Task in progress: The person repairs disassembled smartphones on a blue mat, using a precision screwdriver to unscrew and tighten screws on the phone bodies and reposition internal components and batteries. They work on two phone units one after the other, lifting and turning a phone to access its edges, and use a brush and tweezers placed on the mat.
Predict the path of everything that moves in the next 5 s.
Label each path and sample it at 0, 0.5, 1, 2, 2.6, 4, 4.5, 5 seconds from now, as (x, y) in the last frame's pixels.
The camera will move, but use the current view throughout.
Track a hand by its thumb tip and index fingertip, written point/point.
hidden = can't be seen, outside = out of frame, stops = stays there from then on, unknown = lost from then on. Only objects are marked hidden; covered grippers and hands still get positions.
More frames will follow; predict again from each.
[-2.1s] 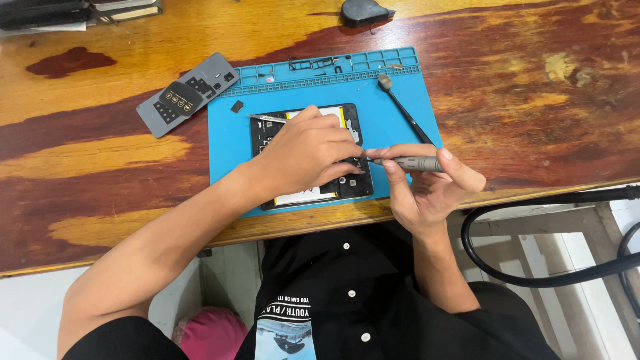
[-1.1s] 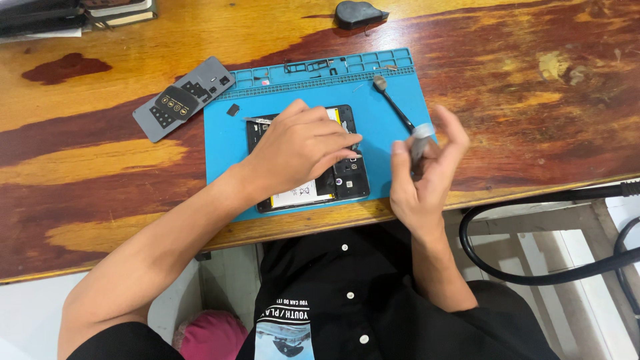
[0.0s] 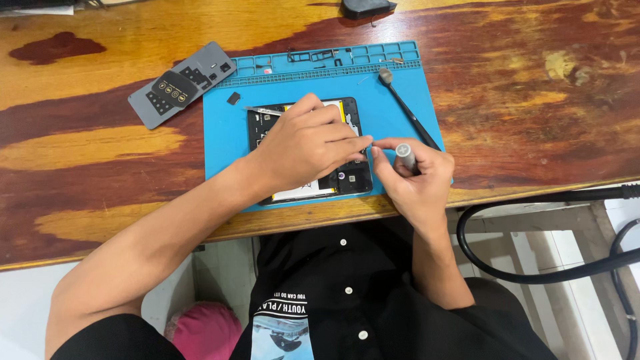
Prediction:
gray precision screwdriver: (407, 161) (405, 162) (408, 164) (365, 189) (368, 186) (376, 169) (370, 173) (360, 178)
left hand: (361, 162)/(367, 141) (360, 164)/(370, 144) (359, 162)/(369, 142) (344, 137)/(346, 116) (352, 146)/(348, 124) (342, 142)/(342, 124) stops
right hand: (375, 149)/(378, 146) (373, 154)/(377, 152) (372, 154)/(376, 147) (351, 194)/(347, 182) (352, 192)/(350, 182) (367, 176)/(398, 149) (362, 179)/(384, 151) (348, 186)/(360, 165)

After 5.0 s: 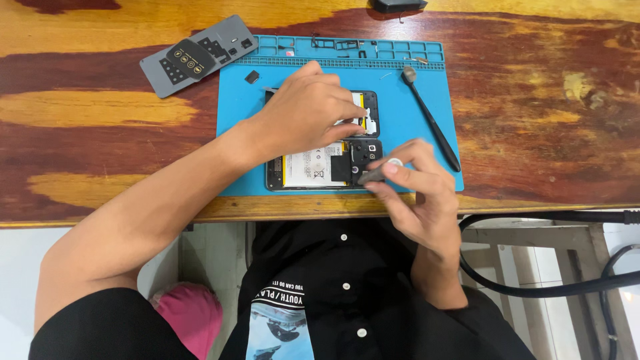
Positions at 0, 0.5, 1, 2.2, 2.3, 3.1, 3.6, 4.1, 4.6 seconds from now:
gray precision screwdriver: (379, 173) (385, 169) (440, 149) (425, 179) (428, 181) (411, 183) (413, 185) (422, 180) (408, 184)
left hand: (359, 137)/(359, 119) (360, 132)/(367, 116) (373, 154)/(375, 131) (381, 171)/(384, 152) (381, 170)/(384, 153) (378, 169)/(371, 162) (376, 170)/(370, 157) (374, 167)/(371, 150) (370, 165)/(364, 151)
right hand: (363, 180)/(383, 160) (366, 180)/(400, 161) (432, 151)/(469, 133) (384, 161)/(389, 159) (385, 162)/(391, 159) (376, 176)/(381, 169) (381, 172)/(388, 168) (388, 158)/(388, 151) (373, 164)/(378, 158)

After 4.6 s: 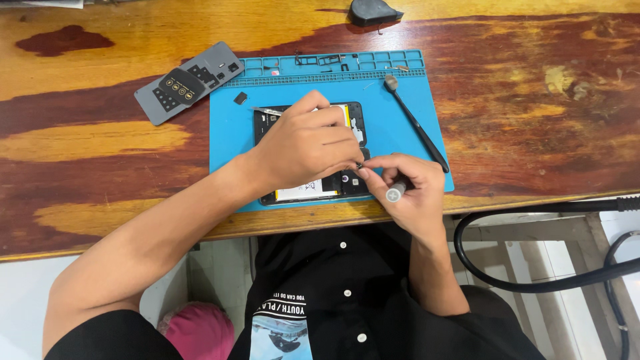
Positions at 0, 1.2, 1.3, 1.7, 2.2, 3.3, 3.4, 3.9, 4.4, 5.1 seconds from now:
gray precision screwdriver: (398, 188) (386, 180) (392, 179) (403, 179) (398, 181) (413, 194) (418, 197) (423, 183) (423, 155) (421, 161)
left hand: (358, 173)/(350, 160) (357, 157)/(346, 151) (354, 166)/(347, 152) (359, 169)/(357, 154) (318, 187)/(321, 152) (372, 151)/(364, 143) (374, 151)/(365, 141) (356, 121)/(353, 123) (341, 95)/(342, 116) (363, 126)/(355, 146)
right hand: (363, 171)/(366, 166) (367, 157)/(368, 159) (373, 154)/(372, 154) (380, 152)/(378, 154) (375, 154)/(375, 155) (378, 178)/(374, 149) (378, 179)/(377, 145) (385, 162)/(393, 133) (424, 139)/(410, 131) (425, 159)/(424, 149)

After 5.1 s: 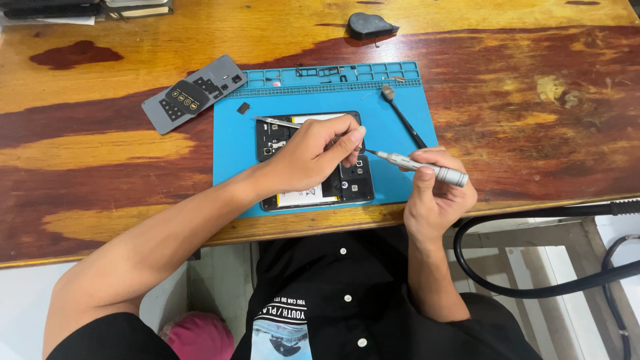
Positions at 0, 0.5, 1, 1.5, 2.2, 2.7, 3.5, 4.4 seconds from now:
gray precision screwdriver: (418, 167) (419, 166) (414, 163) (401, 160) (389, 150) (393, 150) (423, 159) (414, 157)
left hand: (361, 133)/(354, 153) (365, 139)/(357, 153) (364, 178)/(362, 163) (362, 207)/(367, 161) (329, 136)/(322, 120) (298, 182)/(314, 162) (353, 150)/(352, 148) (365, 158)/(372, 148)
right hand: (422, 165)/(420, 155) (424, 164)/(422, 155) (410, 158)/(461, 154) (391, 161)/(423, 156) (386, 155)/(409, 136) (383, 160)/(415, 141) (414, 164)/(424, 156) (372, 161)/(380, 149)

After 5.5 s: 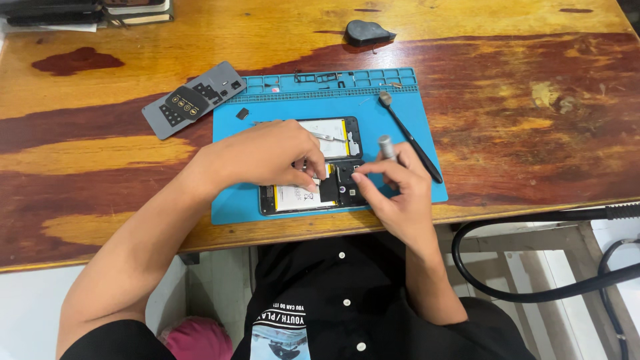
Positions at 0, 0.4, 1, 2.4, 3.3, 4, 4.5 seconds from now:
gray precision screwdriver: (389, 158) (360, 166) (353, 162) (412, 166) (413, 184) stops
left hand: (312, 191)/(324, 178) (305, 196)/(312, 176) (313, 198)/(315, 177) (347, 163)/(344, 155) (355, 154)/(353, 166) stops
right hand: (355, 178)/(360, 168) (336, 186)/(339, 176) (329, 183)/(333, 172) (405, 164)/(448, 158) (419, 190)/(462, 198) (418, 192)/(459, 203) (418, 190)/(457, 203)

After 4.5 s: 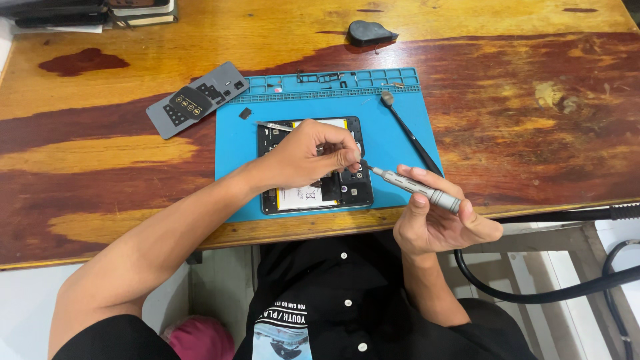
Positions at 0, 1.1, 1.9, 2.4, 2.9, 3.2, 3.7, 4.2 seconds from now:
gray precision screwdriver: (414, 188) (370, 165) (363, 161) (353, 158) stops
left hand: (358, 156)/(353, 167) (349, 158)/(337, 166) (346, 154)/(337, 161) (313, 183)/(310, 166) (312, 195)/(322, 179) (316, 191)/(324, 182) (317, 187)/(320, 182) (325, 172)/(321, 163)
right hand: (420, 189)/(459, 202) (371, 170)/(393, 154) (364, 167)/(381, 148) (351, 169)/(361, 143) (357, 165)/(368, 146) stops

